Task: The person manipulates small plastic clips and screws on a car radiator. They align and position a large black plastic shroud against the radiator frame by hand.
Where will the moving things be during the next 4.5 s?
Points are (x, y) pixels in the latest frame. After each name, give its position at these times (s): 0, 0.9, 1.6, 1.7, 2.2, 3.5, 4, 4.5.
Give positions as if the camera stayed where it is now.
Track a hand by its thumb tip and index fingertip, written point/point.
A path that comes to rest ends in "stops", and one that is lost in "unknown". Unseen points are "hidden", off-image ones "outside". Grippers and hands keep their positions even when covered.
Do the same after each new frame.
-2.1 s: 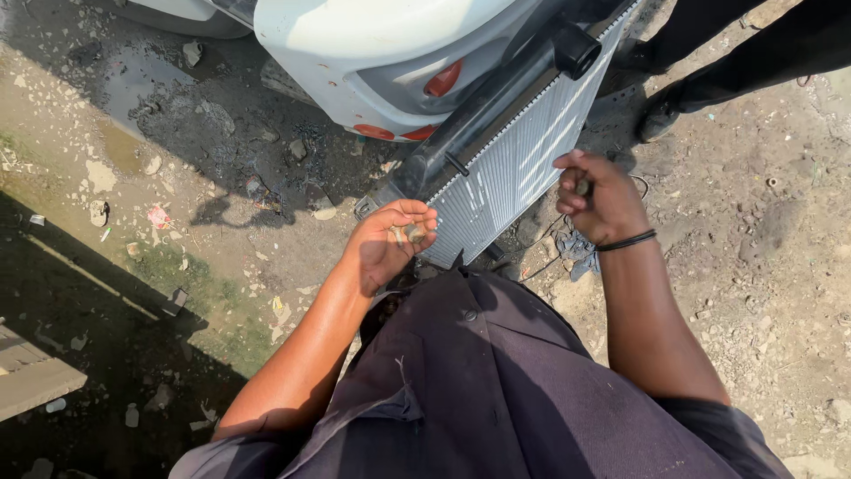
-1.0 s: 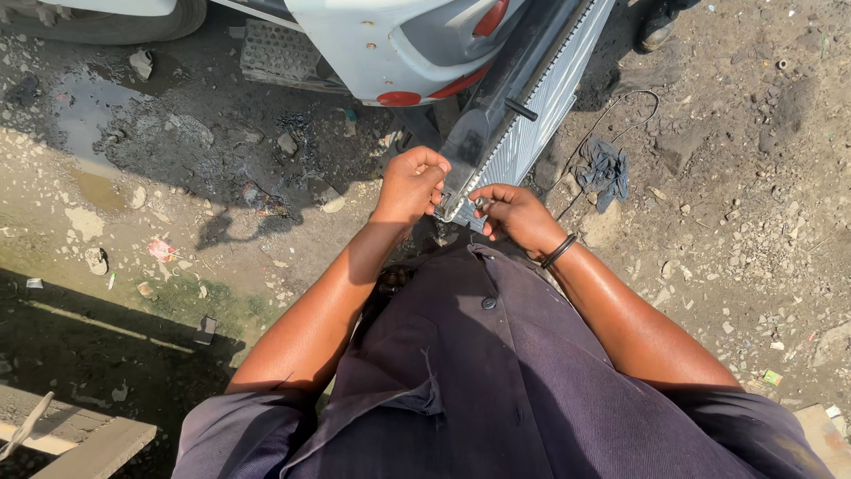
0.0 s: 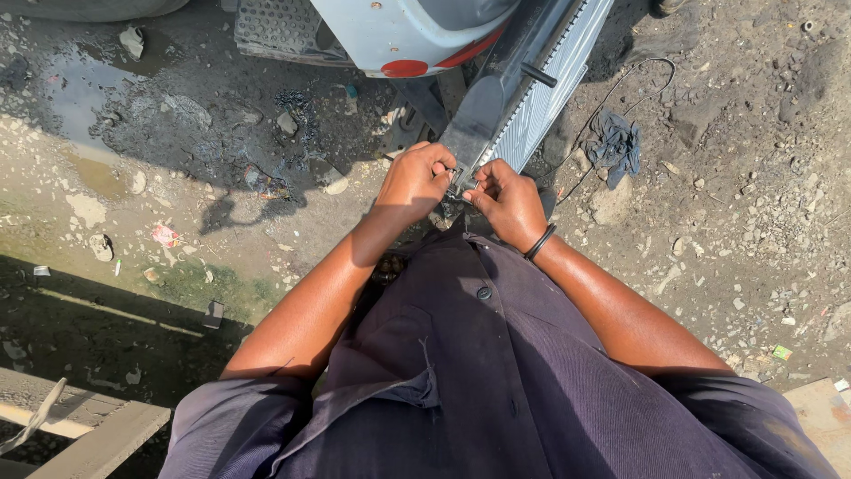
car radiator with black plastic tank: (521, 82) (521, 103) (523, 104) (517, 112) (500, 132) (518, 132) (519, 135) (505, 131)
metal bolt with washer: (469, 186) (470, 185) (475, 181) (478, 184) (481, 196) (489, 198) (490, 197) hidden
left hand: (448, 176)/(449, 165) (455, 183)/(454, 158) (458, 179)/(457, 154) (459, 185)/(461, 157) (460, 194)/(463, 164) (469, 202)/(473, 168) (469, 203)/(477, 165) (453, 97)/(447, 109)
right hand: (466, 196)/(483, 183) (469, 190)/(477, 181) (476, 189)/(481, 180) (479, 193)/(484, 186) (477, 203)/(485, 199) (486, 199)/(494, 202) (485, 199)/(493, 202) (526, 140)/(510, 150)

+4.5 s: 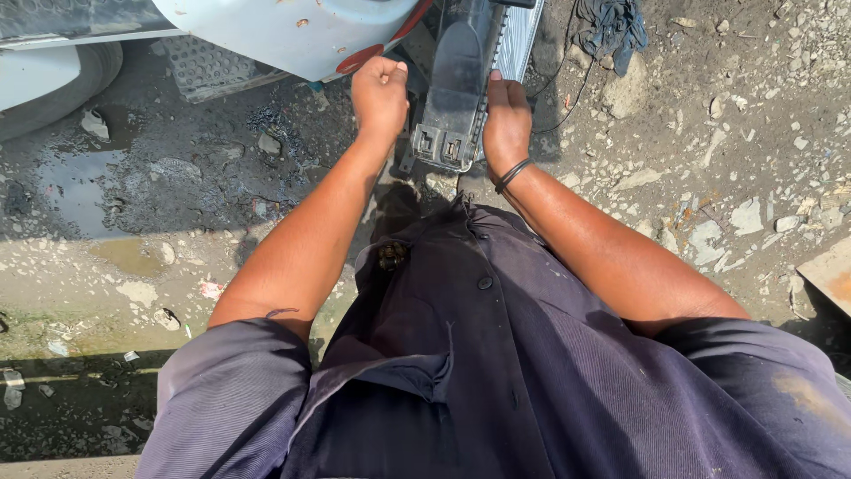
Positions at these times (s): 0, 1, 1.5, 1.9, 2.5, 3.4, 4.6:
car radiator with black plastic tank: (475, 73) (477, 61) (475, 60) (478, 59) (467, 28) outside (457, 58)
left hand: (405, 63)/(404, 78) (424, 73)/(432, 85) (420, 70)/(428, 83) (421, 61)/(430, 74) (424, 72)/(435, 86) (427, 56)/(440, 70) (412, 136)/(407, 139)
right hand: (498, 75)/(486, 93) (525, 66)/(503, 84) (527, 64)/(504, 80) (531, 66)/(501, 83) (504, 41)/(489, 30) (504, 15)/(503, 20) (452, 161)/(472, 155)

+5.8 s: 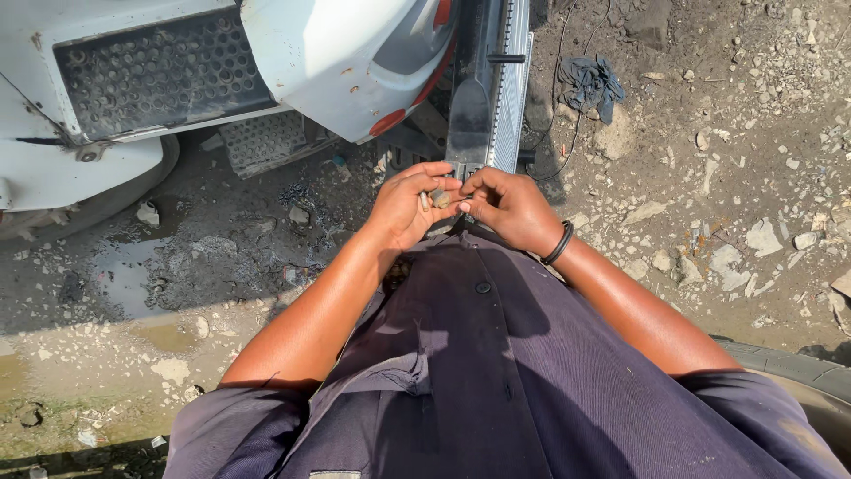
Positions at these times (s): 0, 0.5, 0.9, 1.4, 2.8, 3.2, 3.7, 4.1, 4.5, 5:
metal bolt with brass washer: (428, 201) hidden hidden hidden hidden hidden hidden hidden hidden (452, 187)
left hand: (432, 180)/(446, 169) (466, 165)/(487, 185) (460, 195)/(458, 159) (461, 193)/(459, 164) (466, 189)/(462, 164) (468, 188)/(463, 162) (468, 189)/(464, 165) (469, 191)/(464, 165) (469, 192)/(464, 166) (458, 176)/(470, 159)
right hand: (463, 209)/(470, 199) (471, 187)/(477, 187) (512, 175)/(514, 170) (494, 188)/(496, 186) (497, 164)/(499, 197) (498, 163)/(498, 190) (498, 168)/(501, 193) (497, 173)/(499, 191) (498, 175)/(506, 189) (495, 175)/(498, 192)

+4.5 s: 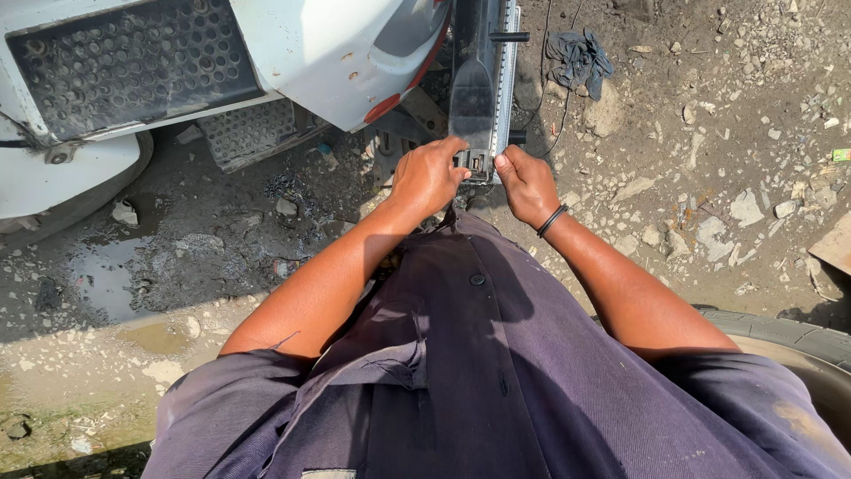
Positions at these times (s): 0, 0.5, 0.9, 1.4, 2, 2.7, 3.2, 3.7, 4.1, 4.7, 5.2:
car radiator with black plastic tank: (484, 77) (479, 56) stops
metal bolt with brass washer: hidden (453, 171) (467, 164) (462, 175) (460, 157) (447, 142) (431, 133) (422, 173) (436, 164) (459, 150) (460, 151)
small square metal nut: hidden (456, 178) (476, 170) (473, 172) (467, 158) (455, 142) (478, 141) hidden hidden hidden hidden
left hand: (469, 175)/(464, 148) (458, 160)/(470, 140) (470, 159)/(475, 145) (453, 178)/(457, 168) (450, 149)/(460, 157) (443, 134)/(449, 132) (414, 123)/(427, 124) (442, 148)/(438, 151) (463, 152)/(460, 149) (458, 154)/(454, 155) (456, 157)/(450, 158)
right hand: (498, 156)/(506, 171) (497, 156)/(501, 174) (488, 151)/(478, 180) (492, 163)/(483, 169) (480, 148)/(479, 154) (465, 126)/(458, 140) (473, 146)/(468, 132) (456, 157)/(456, 134) (463, 156)/(457, 139) (463, 159)/(465, 139) (474, 156)/(468, 138)

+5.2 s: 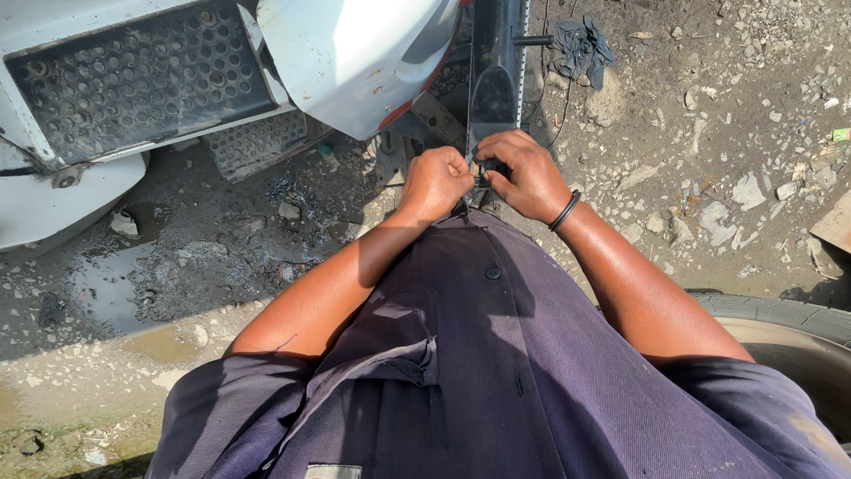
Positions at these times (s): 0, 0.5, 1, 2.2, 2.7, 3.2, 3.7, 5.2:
metal bolt with brass washer: (473, 170) (473, 165) (472, 166) (455, 167) (467, 156) (504, 168) (483, 153) (467, 171)
left hand: (470, 176)/(464, 177) (470, 175)/(464, 175) (465, 171)/(456, 177) (448, 156)/(454, 153) (463, 156)/(462, 148) (496, 178)/(508, 142) (481, 158)/(482, 131) (468, 179)/(473, 160)
right hand: (489, 177)/(483, 159) (488, 171)/(486, 161) (486, 170)/(484, 161) (468, 189)/(468, 155) (495, 143)/(483, 150) (498, 154)/(473, 154) (494, 154)/(478, 144) (478, 161)/(479, 167)

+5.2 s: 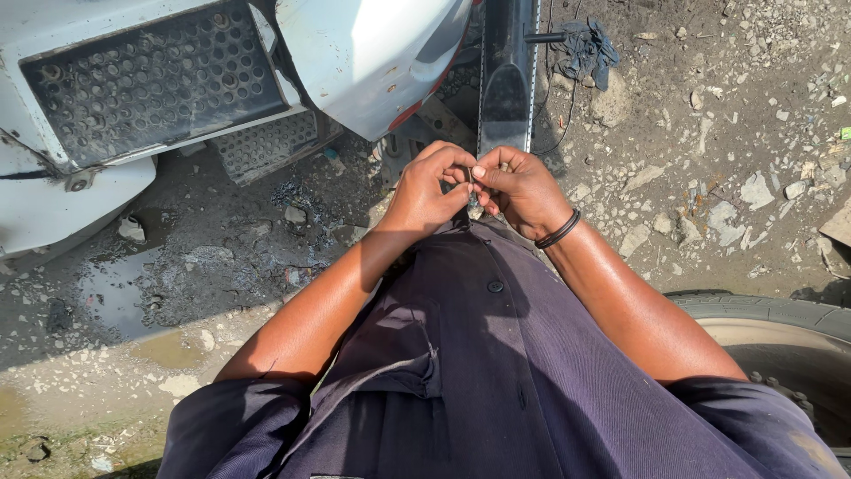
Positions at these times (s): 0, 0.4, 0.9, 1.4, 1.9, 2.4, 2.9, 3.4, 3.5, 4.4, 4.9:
metal bolt with brass washer: (468, 176) (470, 180) (466, 176) (495, 180) (500, 178) (494, 200) (495, 212) (504, 199) (512, 195) (478, 189) (474, 187)
small square metal nut: hidden hidden hidden (465, 190) (465, 187) (473, 202) (470, 214) (475, 201) (483, 199) hidden hidden
left hand: (469, 184)/(474, 165) (473, 189)/(474, 170) (468, 186)/(467, 171) (461, 190)/(463, 188) (456, 179)/(462, 179) (466, 199)/(464, 196) (462, 207)/(455, 206) (467, 188)/(466, 194) (475, 190)/(471, 191) (488, 207)/(465, 188) (488, 196)/(462, 191)
right hand: (479, 165)/(479, 171) (480, 169)/(483, 174) (473, 173)/(480, 173) (468, 187)/(473, 186) (466, 186)/(472, 177) (462, 213)/(477, 201) (463, 226)/(475, 217) (471, 208)/(487, 202) (477, 206)/(487, 198) (491, 172)/(492, 193) (491, 174)/(490, 192)

